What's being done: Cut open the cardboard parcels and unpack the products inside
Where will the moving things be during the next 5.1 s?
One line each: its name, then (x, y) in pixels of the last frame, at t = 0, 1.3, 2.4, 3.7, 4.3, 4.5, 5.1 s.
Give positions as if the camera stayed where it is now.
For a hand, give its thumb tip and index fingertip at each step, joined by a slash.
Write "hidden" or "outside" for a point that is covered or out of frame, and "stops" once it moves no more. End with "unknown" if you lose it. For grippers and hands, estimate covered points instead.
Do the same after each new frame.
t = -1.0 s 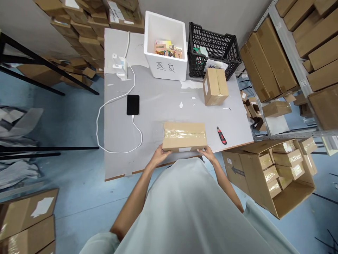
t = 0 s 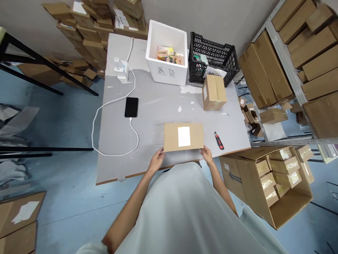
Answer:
long taped cardboard parcel: (184, 137) (190, 144) (178, 144) (176, 144) (184, 140) (188, 139) (175, 141)
left hand: (166, 151)/(167, 147) (164, 141)/(166, 147) (154, 142)/(159, 146) (156, 149)/(156, 148) (164, 142)/(166, 147) (170, 144)/(172, 146) (160, 145)/(159, 144)
right hand: (199, 146)/(198, 144) (212, 140)/(209, 142) (192, 140)/(188, 137) (190, 144)/(196, 136) (198, 141)/(201, 133) (205, 140)/(208, 132) (191, 141)/(189, 134)

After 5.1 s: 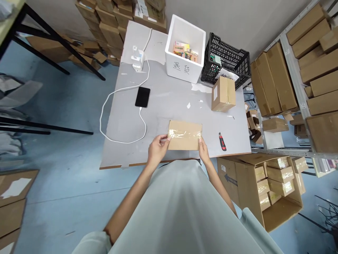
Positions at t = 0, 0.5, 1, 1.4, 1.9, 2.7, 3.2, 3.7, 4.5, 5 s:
long taped cardboard parcel: (185, 135) (184, 132) (199, 132) (208, 132) (210, 132) (209, 135) (209, 134) (208, 135) (204, 135) (199, 133)
red and black utility knife: (222, 142) (222, 142) (222, 142) (220, 139) (219, 138) (209, 135) (204, 135) (218, 136) (234, 137) (221, 138)
left hand: (171, 137)/(168, 137) (170, 134)/(167, 132) (197, 134)/(192, 131) (220, 134)/(218, 126) (216, 131)/(212, 126) (203, 138)/(196, 125) (204, 138)/(196, 125) (204, 138)/(195, 125) (198, 136)/(190, 125) (184, 135)/(173, 129)
right hand: (201, 138)/(198, 131) (200, 136)/(196, 129) (216, 136)/(208, 134) (222, 143)/(223, 140) (220, 144)/(220, 140) (209, 135)/(211, 135) (203, 137)/(206, 135) unknown

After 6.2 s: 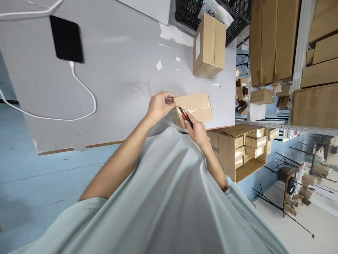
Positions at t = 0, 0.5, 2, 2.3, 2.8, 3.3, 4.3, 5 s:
long taped cardboard parcel: (193, 109) (192, 109) (196, 108) (194, 108) (193, 108) (193, 109) (195, 111) (173, 111)
red and black utility knife: (186, 118) (180, 115) (216, 116) (213, 111) (211, 107) (213, 109) (221, 122) (200, 111)
left hand: (178, 105)/(176, 98) (176, 104)/(176, 98) (211, 111)/(211, 108) (210, 111)/(209, 108) (210, 111)/(210, 106) (210, 112)/(211, 106) (206, 112)/(205, 108) (161, 113)/(157, 108)
right hand: (186, 121)/(184, 111) (183, 122)/(183, 111) (218, 120)/(216, 111) (215, 115)/(212, 106) (211, 115)/(212, 103) (215, 115)/(214, 108) (220, 124)/(218, 121) (195, 112)/(198, 113)

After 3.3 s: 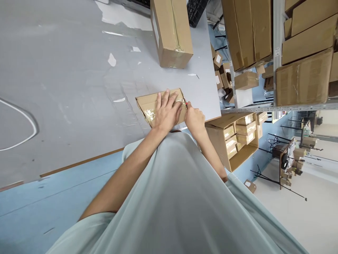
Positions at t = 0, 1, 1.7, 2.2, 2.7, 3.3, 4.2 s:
long taped cardboard parcel: (161, 108) (164, 110) (136, 115) (145, 111) (141, 112) (141, 111) (136, 114)
red and black utility knife: (187, 104) (199, 117) (175, 109) (156, 112) (129, 117) (125, 117) (176, 108)
left hand: (183, 108)/(184, 101) (178, 109)/(178, 104) (112, 123)/(107, 117) (121, 121)/(115, 115) (120, 123)/(116, 115) (120, 122)/(115, 115) (108, 121)/(98, 120)
right hand: (189, 111)/(189, 103) (198, 120)/(197, 117) (169, 111)/(173, 111) unknown

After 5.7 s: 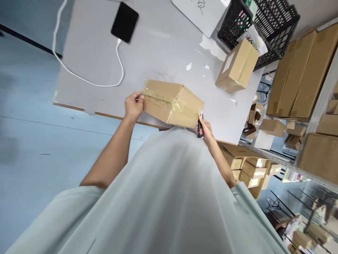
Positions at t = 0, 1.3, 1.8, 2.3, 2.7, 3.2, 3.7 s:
long taped cardboard parcel: (173, 104) (198, 116) (197, 116) (195, 114) (195, 116) (196, 116) (193, 113)
red and black utility knife: (200, 126) (192, 120) (185, 122) (181, 117) (181, 121) (180, 128) (183, 115)
left hand: (144, 96)/(145, 94) (182, 117)/(186, 98) (179, 118)/(187, 99) (177, 117)/(186, 100) (177, 118)/(187, 103) (180, 116)/(188, 99) (179, 111)/(180, 113)
right hand: (199, 115)/(198, 120) (192, 124)/(194, 113) (183, 127)/(187, 117) (181, 125)/(185, 117) (181, 132)/(184, 123) (179, 135)/(185, 124) (184, 120)/(184, 107)

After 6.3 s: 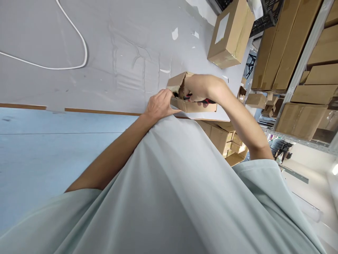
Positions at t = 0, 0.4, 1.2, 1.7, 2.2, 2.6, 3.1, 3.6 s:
long taped cardboard parcel: (190, 93) (194, 92) (203, 93) (201, 93) (197, 93) (199, 97) (201, 97) (202, 95)
red and black utility knife: (200, 101) (191, 103) (221, 110) (216, 103) (217, 98) (218, 106) stops
left hand: (184, 108)/(175, 99) (178, 109)/(169, 98) (214, 102)/(218, 96) (212, 104)/(215, 99) (210, 110)/(215, 101) (212, 117)/(217, 104) (216, 117)/(216, 103) (212, 115)/(217, 99)
right hand: (192, 100)/(190, 99) (195, 109)/(188, 103) (222, 113)/(220, 104) (218, 107)/(216, 98) (217, 107)/(217, 100) (218, 113)/(218, 107) (218, 116)/(219, 108) (217, 117)/(218, 107)

